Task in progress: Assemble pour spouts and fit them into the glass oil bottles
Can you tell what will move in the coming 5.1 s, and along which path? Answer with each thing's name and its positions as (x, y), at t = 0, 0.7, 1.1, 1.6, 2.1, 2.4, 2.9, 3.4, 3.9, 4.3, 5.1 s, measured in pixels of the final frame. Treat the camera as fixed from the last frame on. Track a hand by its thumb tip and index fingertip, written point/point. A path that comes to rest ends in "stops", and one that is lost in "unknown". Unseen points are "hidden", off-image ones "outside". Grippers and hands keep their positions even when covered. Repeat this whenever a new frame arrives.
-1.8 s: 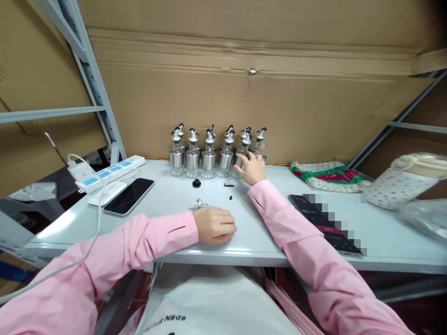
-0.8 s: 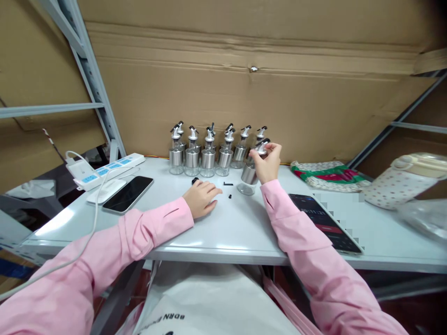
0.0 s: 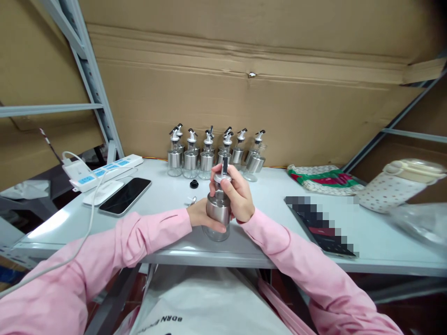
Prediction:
glass oil bottle with steel sleeve: (218, 213) (227, 213) (226, 213) (233, 200) (253, 179) (249, 178) (248, 176) (241, 170) (238, 167) stops
silver pour spout body: (223, 177) (238, 171) (240, 172) (257, 157) (267, 149) (259, 152) (256, 156) (248, 160) (244, 159) (243, 164) (216, 196)
black spout lever: (225, 166) (248, 161) (247, 165) (266, 147) (270, 140) (260, 147) (256, 157) (248, 155) (245, 154) (237, 163) (214, 187)
black rubber spout stopper: hidden (234, 178) hidden hidden hidden hidden hidden hidden hidden hidden (215, 203)
left hand: (227, 233)/(231, 216) (224, 240)/(234, 219) (224, 235)/(232, 217) (224, 229)/(230, 207) (223, 216)/(225, 193) (223, 215)/(225, 193) (223, 216)/(228, 197) (224, 217)/(229, 200) (224, 218)/(229, 200) (228, 216)/(228, 203) (223, 193)/(219, 203)
right hand: (221, 181)/(213, 172) (239, 177)/(233, 169) (230, 180)/(236, 165) (247, 161)/(254, 150) (259, 153)/(267, 141) (253, 155)/(258, 146) (256, 158)/(255, 150) (241, 163)/(249, 149) (242, 165)/(242, 158) (239, 169)/(240, 163) (219, 199)/(213, 196)

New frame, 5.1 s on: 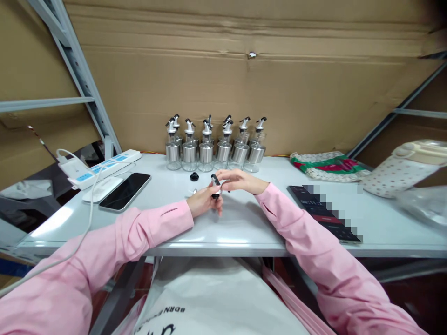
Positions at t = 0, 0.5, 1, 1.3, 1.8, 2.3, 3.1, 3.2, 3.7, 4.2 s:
silver pour spout body: (217, 188) (215, 187) (216, 195) (215, 197) (214, 199) (213, 198) (214, 200) stops
black spout lever: (214, 179) (218, 180) (217, 184) (216, 187) hidden hidden (216, 189) (218, 190) hidden hidden
left hand: (224, 184)/(220, 195) (212, 174)/(215, 199) (229, 211)/(224, 204) (232, 210)/(226, 207) (232, 209)/(219, 212) (231, 206)/(219, 210) (228, 214)/(215, 213) (229, 214)/(217, 212) (230, 211)/(216, 215) (231, 214)/(217, 217)
right hand: (220, 191)/(214, 188) (213, 187)/(211, 180) (209, 196)/(209, 177) (208, 200)/(207, 182) (208, 194)/(216, 189) (209, 189)/(215, 191) (205, 196)/(215, 191) (206, 195)/(218, 191) (208, 194)/(218, 190) (211, 193)/(219, 192)

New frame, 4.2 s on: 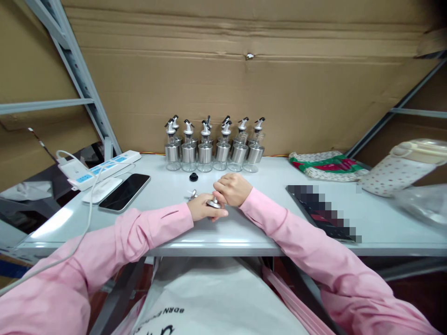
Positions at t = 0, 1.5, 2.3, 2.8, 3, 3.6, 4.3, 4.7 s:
left hand: (230, 214)/(216, 217) (234, 225)/(221, 215) (234, 225)/(221, 215) (234, 226)/(221, 215) (234, 226)/(221, 215) (235, 222)/(222, 214) (231, 213)/(225, 214) (233, 217)/(225, 214)
right hand: (210, 193)/(218, 192) (234, 170)/(232, 179) (236, 176)/(230, 178) (236, 177)/(225, 180) (232, 179)/(224, 182) (231, 178)/(224, 181) (216, 191)/(216, 193) (214, 180)/(224, 189)

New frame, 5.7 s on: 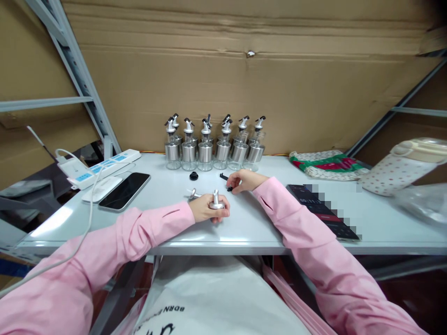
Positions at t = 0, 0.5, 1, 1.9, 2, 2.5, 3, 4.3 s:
silver pour spout body: (217, 203) (217, 203) (216, 203) (214, 195) (212, 192) (212, 191) (214, 189) (221, 185)
black rubber spout stopper: hidden hidden hidden hidden (218, 198) (217, 193) (217, 189) hidden
left hand: (234, 214)/(226, 212) (233, 215)/(226, 213) (233, 214)/(226, 212) (224, 198)/(224, 210) (218, 189)/(223, 210) (212, 181)/(226, 206) (214, 182)/(227, 198) (223, 182)/(219, 198)
right hand: (233, 193)/(227, 189) (230, 191)/(227, 189) (232, 189)/(229, 187) (219, 190)/(222, 187) (221, 192)/(223, 185) (219, 186)/(225, 188) (214, 199)/(216, 186) (218, 177)/(228, 186)

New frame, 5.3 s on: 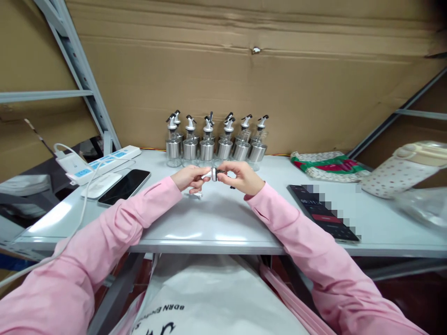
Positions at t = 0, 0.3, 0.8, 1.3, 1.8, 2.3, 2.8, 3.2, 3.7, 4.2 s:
silver pour spout body: (212, 174) (209, 172) (212, 169) (213, 171) (208, 168) (210, 171) (211, 166) (212, 170) (211, 170) (202, 163)
left hand: (212, 166)/(205, 180) (208, 163)/(200, 176) (215, 161)/(205, 171) (211, 176)/(202, 178) (208, 170)/(202, 176) (213, 171)/(206, 176) (209, 168)/(209, 168) (207, 173)/(209, 168) (209, 171)/(205, 170) (199, 161)/(198, 162)
right hand: (217, 174)/(220, 177) (214, 176)/(213, 173) (217, 169)/(220, 174) (213, 163)/(222, 174) (216, 172)/(211, 166) (215, 176)/(214, 168) (218, 169)/(215, 168) (220, 160)/(221, 178) (214, 164)/(223, 175) (217, 161)/(221, 172)

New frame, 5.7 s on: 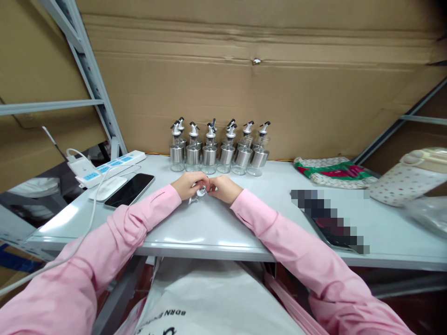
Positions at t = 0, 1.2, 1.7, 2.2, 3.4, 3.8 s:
glass oil bottle with steel sleeve and spout: (226, 156) (226, 156) (227, 153) (232, 181) (215, 209) (217, 211)
left hand: (201, 184)/(207, 186) (220, 213)/(224, 206) (234, 248)/(245, 221) (234, 249)/(243, 217) (220, 233)/(231, 218) (221, 234)/(231, 221)
right hand: (211, 192)/(206, 192) (232, 152)/(231, 142) (229, 132)/(232, 128) (260, 138)/(246, 137) (224, 173)/(212, 169) (226, 170)/(214, 172)

